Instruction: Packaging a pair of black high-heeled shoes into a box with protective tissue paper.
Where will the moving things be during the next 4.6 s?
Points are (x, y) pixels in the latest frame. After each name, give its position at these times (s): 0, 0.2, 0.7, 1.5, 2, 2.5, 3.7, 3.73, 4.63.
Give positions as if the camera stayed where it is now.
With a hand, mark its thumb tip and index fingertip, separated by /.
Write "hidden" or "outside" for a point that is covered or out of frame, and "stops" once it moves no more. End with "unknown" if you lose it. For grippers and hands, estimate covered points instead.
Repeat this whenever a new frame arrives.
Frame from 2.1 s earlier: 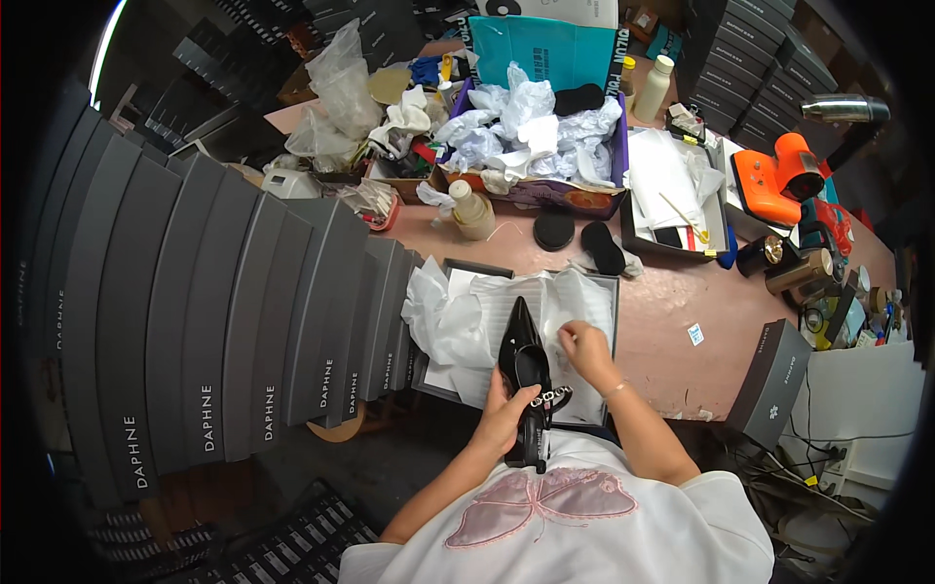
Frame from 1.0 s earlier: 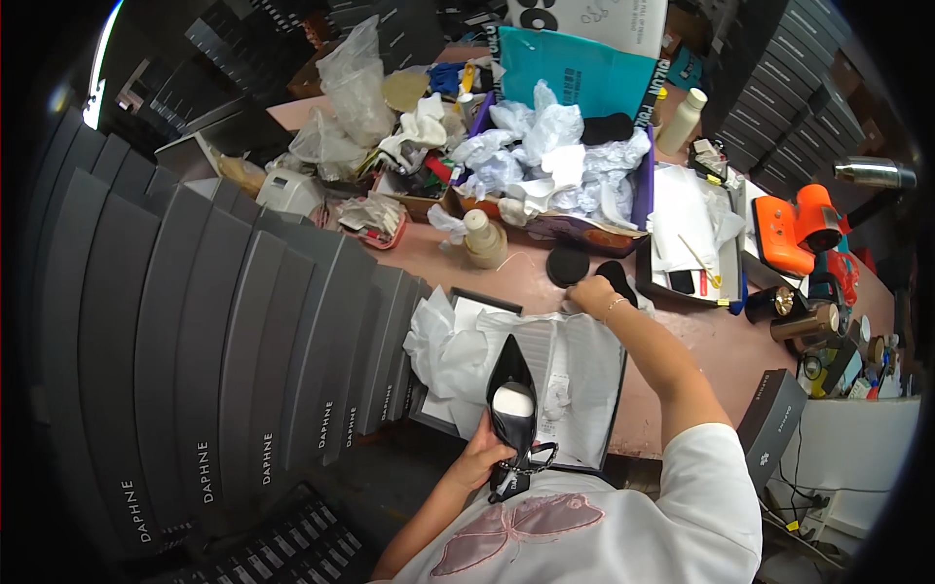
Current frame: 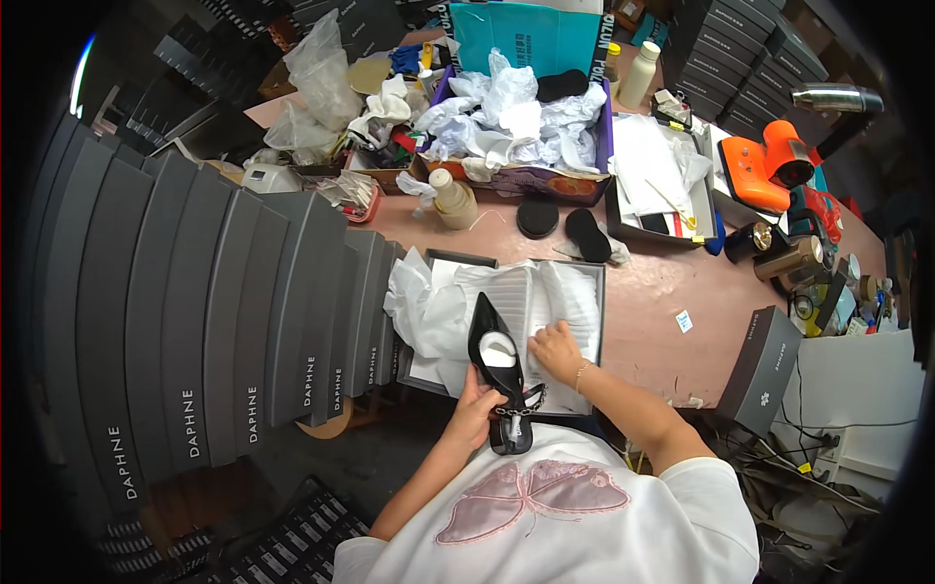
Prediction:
black pointed high-heeled shoe: (500, 369) (481, 372) (516, 373) (507, 362) (554, 349) (544, 349) (557, 354) stops
crumpled white tissue paper: (544, 334) (546, 338) (539, 351) (551, 334) (553, 334) (564, 317) (554, 368) (555, 361) (514, 352)
white rounded shoe insert: (497, 346) (493, 346) (516, 334) (502, 321) (541, 317) (529, 313) hidden hidden (544, 324)
left hand: (501, 396)/(487, 355) (502, 396)/(487, 354) (521, 389)/(513, 341) (514, 369)/(499, 328) (538, 372)/(519, 322) (537, 357)/(520, 318) (533, 351)/(544, 343) (533, 352)/(544, 345) (486, 314)/(495, 313)
right hand: (543, 355)/(533, 341) (540, 356)/(532, 328) (543, 347)/(539, 334) (562, 339)/(554, 332) (558, 336)/(560, 331) (567, 335)/(570, 325) (575, 348)/(576, 357) (576, 346)/(577, 354) (563, 367)/(568, 357)

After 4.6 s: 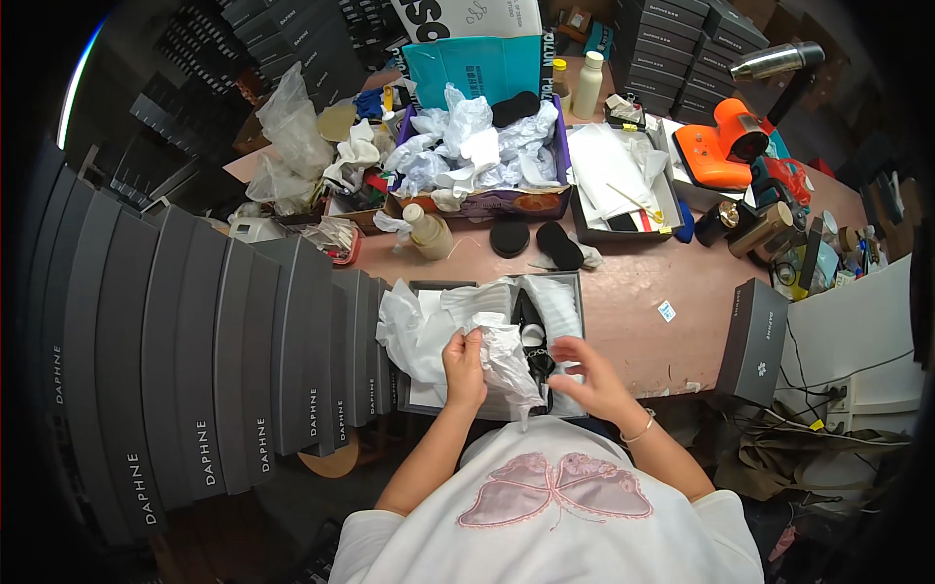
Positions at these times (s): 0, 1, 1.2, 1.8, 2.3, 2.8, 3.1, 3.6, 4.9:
crumpled white tissue paper: (505, 362) (481, 364) (472, 366) (482, 350) (493, 322) (461, 345) (426, 333) (312, 336) (484, 337)
left hand: (474, 330)/(484, 328) (407, 347)/(411, 339) (431, 352)/(435, 346) (366, 310)/(369, 298) (448, 328)/(449, 317) (438, 367)/(478, 333) (480, 351)/(484, 344) (428, 418)/(443, 417) (468, 360)/(477, 342)
right hand: (553, 369)/(558, 359) (617, 340)/(620, 325) (514, 361)/(513, 332) (559, 324)/(552, 345) (583, 312)/(568, 327) (522, 340)/(514, 336) (482, 406)/(500, 397) (573, 406)/(579, 391) (521, 331)/(508, 319)

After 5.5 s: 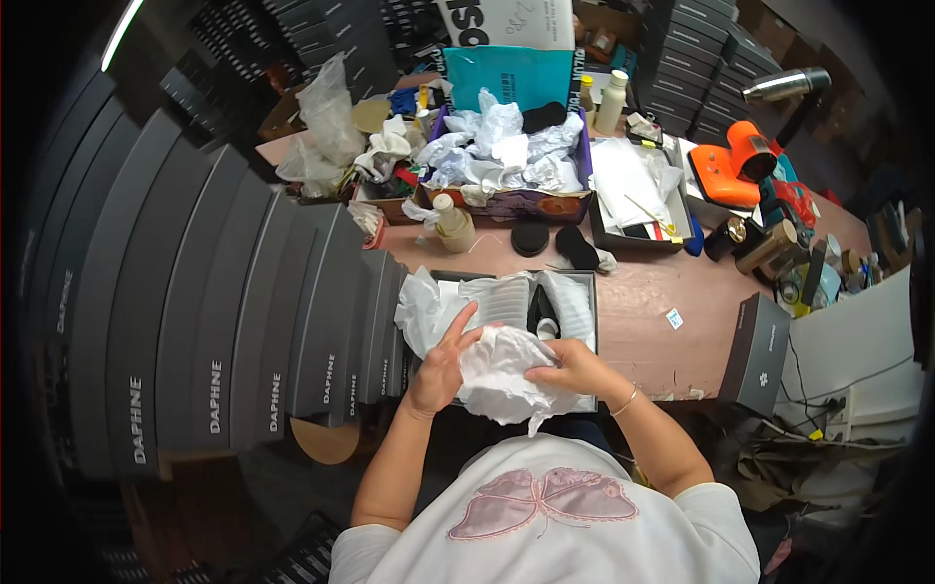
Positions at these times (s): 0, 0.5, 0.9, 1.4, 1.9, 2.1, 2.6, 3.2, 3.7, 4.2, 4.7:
black pointed high-heeled shoe: (544, 318) (544, 318) (544, 318) (544, 318) (544, 318) (544, 318) (544, 318) (544, 318) (502, 360) (528, 347) (529, 347)
crumpled white tissue paper: (511, 377) (538, 410) (530, 428) (529, 455) (512, 438) (534, 423) (587, 402) (540, 380) (558, 355) (534, 343) (528, 334)
white rounded shoe insert: (546, 327) (546, 327) (546, 327) (546, 327) (546, 327) (546, 327) (546, 327) (546, 327) (515, 345) (527, 332) (524, 327)
left hand: (473, 351)/(492, 318) (521, 406)/(532, 390) (520, 430)/(530, 403) (523, 428)/(534, 412) (512, 430)/(524, 421) (517, 414)/(537, 408) (574, 412)/(572, 401) (497, 361)/(497, 350) (527, 379)/(536, 367) (543, 383)/(545, 356) (544, 385)/(544, 355)
right hand: (531, 377)/(526, 361) (575, 422)/(555, 415) (554, 442)/(542, 418) (524, 469)/(519, 444) (524, 467)/(512, 434) (542, 442)/(533, 415) (586, 402)/(574, 392) (548, 388)/(538, 371) (558, 365)/(550, 345) (549, 356)/(536, 344) (540, 328)/(540, 292)

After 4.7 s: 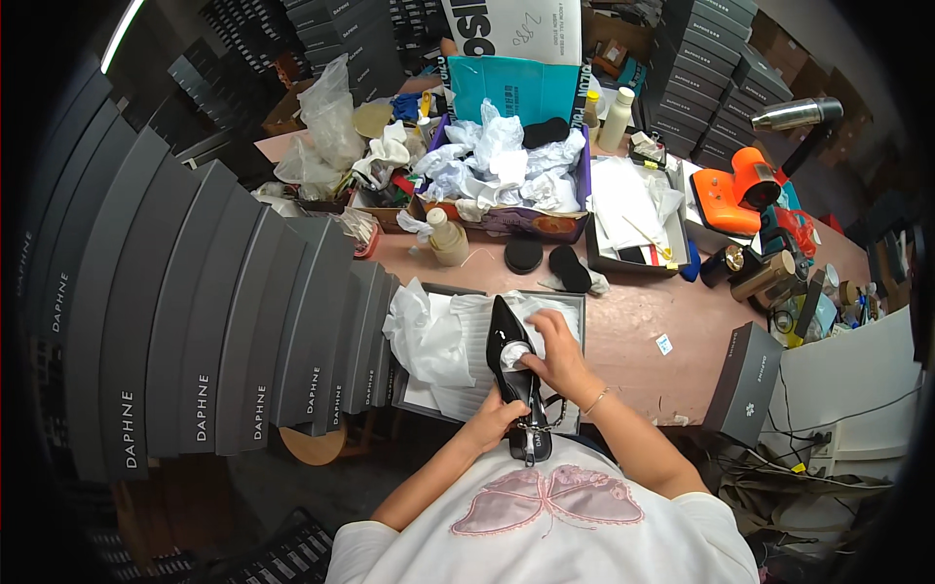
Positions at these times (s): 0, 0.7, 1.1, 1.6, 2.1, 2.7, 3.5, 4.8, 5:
black pointed high-heeled shoe: (514, 372) (506, 365) (454, 320) stops
black pointed high-heeled shoe: hidden hidden hidden hidden hidden hidden (531, 337) (490, 386) (488, 389)
crumpled white tissue paper: (516, 355) (501, 359) (457, 317) stops
white ribbed foam sheet: (485, 336) (485, 336) (508, 364) (501, 355) (592, 333) stops
thin white shoe bag: hidden hidden (539, 336) (537, 346) (544, 345) (536, 410) (548, 354) stops
white rounded shoe insert: (513, 347) (474, 321) (455, 308) stops
left hand: (528, 407)/(531, 376) (517, 413)/(528, 387) (448, 343)/(434, 329) (604, 460)/(617, 448) (533, 375)/(536, 365) (500, 433)/(512, 412) (509, 323)/(541, 331) (491, 413)/(489, 385) (498, 422)/(489, 384)
right hand: (528, 351)/(530, 315) (508, 356)/(513, 301) (555, 371)/(556, 345) (535, 345)/(537, 309) (559, 327)/(562, 290) (551, 393)/(535, 380) (578, 384)/(579, 369) (513, 369)/(512, 354) (492, 380)/(492, 370)

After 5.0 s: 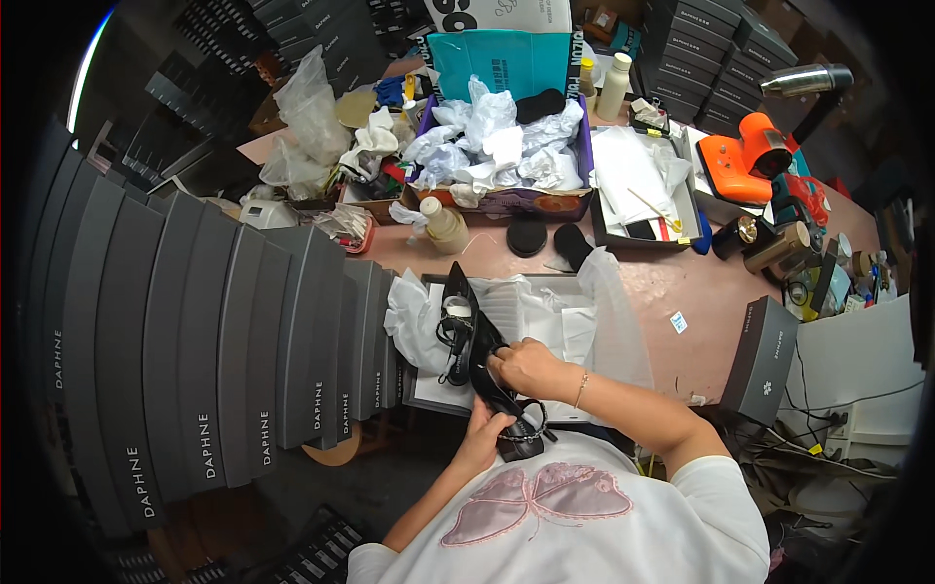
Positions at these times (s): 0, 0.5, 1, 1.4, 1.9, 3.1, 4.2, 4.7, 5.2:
black pointed high-heeled shoe: (498, 383) (468, 388) (495, 399) (493, 402) (486, 403) (530, 353) (530, 358) (521, 355) (501, 369)
white rounded shoe insert: (497, 362) (546, 321) (542, 320) (542, 320) hidden (544, 292) (531, 355) (521, 349) (512, 354)
left hand: (510, 417)/(499, 377) (498, 410)/(493, 382) (507, 394)/(500, 370) (464, 320)/(476, 319) (462, 318)/(479, 313) (519, 376)/(518, 366) (533, 386)/(522, 358) (528, 387)/(519, 361) (521, 382)/(516, 369)
right hand: (502, 373)/(502, 363) (558, 344)/(556, 321) (468, 342)/(488, 356) (460, 387)/(477, 355) (468, 392)/(483, 364) (556, 308)/(555, 307) (546, 378)/(540, 359) (521, 366)/(524, 359) (552, 304)/(552, 290)

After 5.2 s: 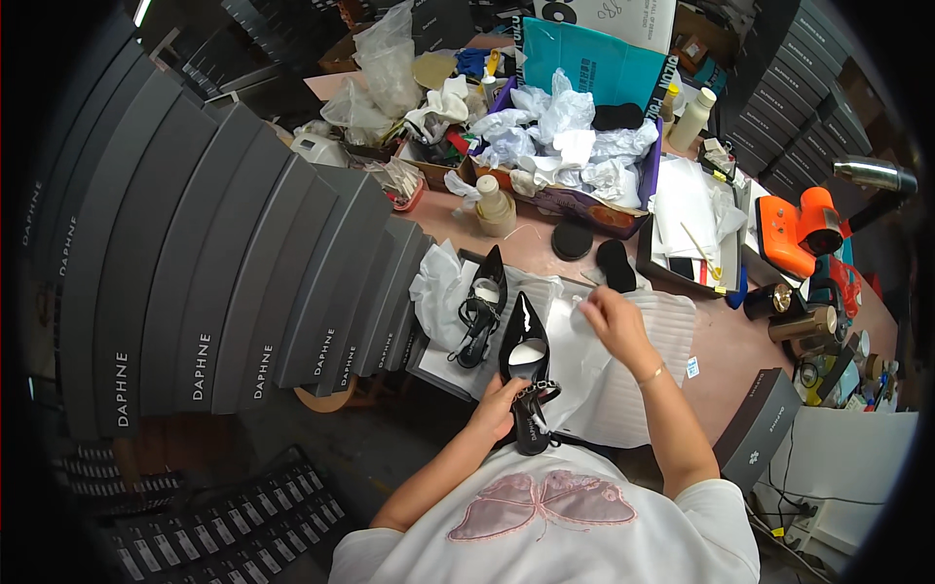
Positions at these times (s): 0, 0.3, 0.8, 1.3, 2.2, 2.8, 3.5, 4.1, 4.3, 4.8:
black pointed high-heeled shoe: (526, 368) (562, 374) (580, 363) (549, 390) stops
crumpled white tissue paper: hidden hidden hidden (557, 342) (508, 356) (525, 369) (509, 363) (511, 369) (548, 392) (510, 354)
white rounded shoe insert: (527, 352) (547, 357) (566, 345) hidden hidden hidden hidden hidden hidden hidden
left hand: (529, 382)/(527, 367) (544, 381)/(546, 359) (561, 368)/(560, 359) (544, 346)/(547, 326) (506, 364)/(501, 339) (495, 363)/(502, 349) (470, 359)/(478, 345) (512, 381)/(497, 340) (515, 379)/(517, 358) (473, 330)/(500, 322)
right hand: (581, 314)/(585, 300) (560, 361)/(554, 348) (592, 310)/(594, 298) (568, 358)/(569, 345) (529, 370)/(536, 363) (560, 352)/(556, 361) (564, 358)/(562, 361) (534, 366)/(538, 366) (558, 348)/(545, 360) (530, 395)/(543, 341)

